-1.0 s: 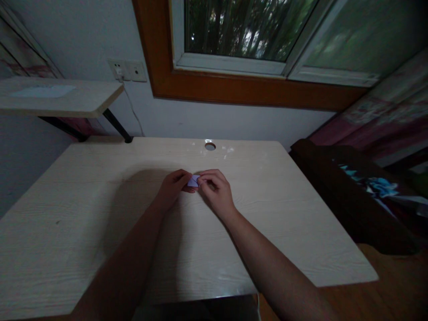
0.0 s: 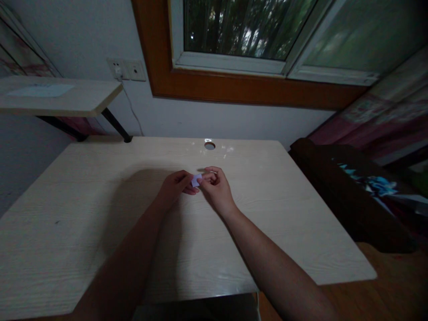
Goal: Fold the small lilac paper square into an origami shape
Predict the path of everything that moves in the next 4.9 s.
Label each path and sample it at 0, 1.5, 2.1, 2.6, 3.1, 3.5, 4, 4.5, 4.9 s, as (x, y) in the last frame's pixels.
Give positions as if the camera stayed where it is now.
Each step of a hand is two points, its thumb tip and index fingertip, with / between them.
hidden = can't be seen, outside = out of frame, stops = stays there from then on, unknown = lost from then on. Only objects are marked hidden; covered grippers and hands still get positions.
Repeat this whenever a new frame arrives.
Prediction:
right hand: (199, 180)/(206, 170) (199, 180)/(206, 170) (206, 174)/(210, 169) (201, 178)/(205, 171) (202, 178)/(207, 172) (207, 175)/(213, 169) (198, 181)/(202, 172) (203, 178)/(207, 170) (201, 177)/(206, 170)

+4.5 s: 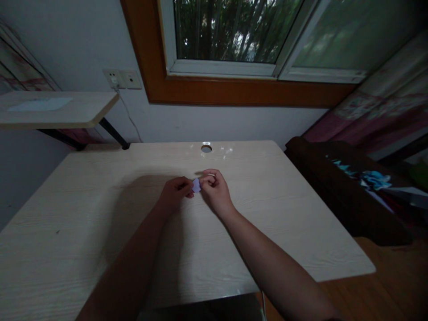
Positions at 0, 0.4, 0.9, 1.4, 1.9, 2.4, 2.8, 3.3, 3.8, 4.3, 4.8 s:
left hand: (194, 185)/(193, 189) (192, 182)/(191, 186) (194, 185)/(193, 190) (190, 181)/(190, 186) (196, 186)/(194, 189) (194, 185)/(192, 186) (192, 183)/(191, 185) (192, 182)/(190, 185) (193, 182)/(190, 185) (192, 181)/(189, 185) (190, 178)/(187, 181)
right hand: (201, 182)/(205, 173) (199, 180)/(203, 173) (197, 184)/(201, 176) (204, 178)/(209, 173) (197, 184)/(201, 174) (201, 180)/(204, 174) (199, 182)/(202, 176) (198, 183)/(202, 176) (198, 182)/(200, 178) (196, 184)/(197, 183) (193, 188)/(193, 181)

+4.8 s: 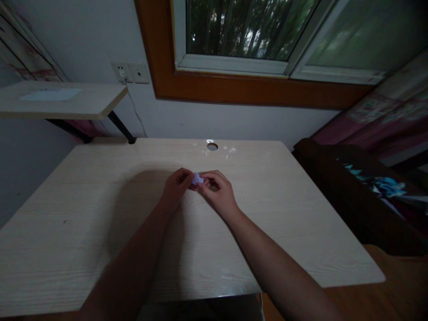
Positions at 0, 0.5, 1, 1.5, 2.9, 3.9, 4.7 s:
right hand: (199, 184)/(199, 178) (201, 184)/(197, 176) (204, 181)/(199, 179) (204, 183)/(200, 181) (203, 184)/(200, 183) (206, 179)/(212, 171) (207, 177)/(212, 170)

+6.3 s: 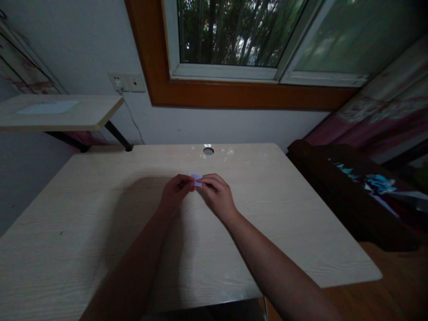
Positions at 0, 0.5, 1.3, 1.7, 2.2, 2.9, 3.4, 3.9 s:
small folded lilac paper: (197, 180) (197, 179) (198, 178) (198, 178) (198, 180) (197, 181) (198, 186) (199, 189)
left hand: (195, 183)/(192, 182) (196, 188)/(193, 184) (196, 186)/(195, 185) (199, 189)/(196, 184) (197, 187)/(197, 183) (195, 182)/(193, 186) (196, 186)/(196, 192) (198, 189)/(197, 194)

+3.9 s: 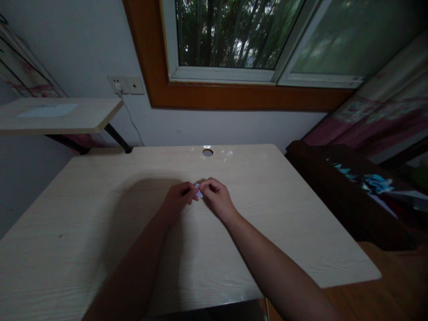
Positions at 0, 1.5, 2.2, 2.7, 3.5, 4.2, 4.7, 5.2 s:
left hand: (198, 190)/(197, 195) (195, 186)/(195, 193) (195, 183)/(196, 193) (195, 185)/(194, 189) (190, 180)/(192, 187) (190, 181)/(191, 187) (190, 181)/(190, 187) (195, 185)/(194, 181)

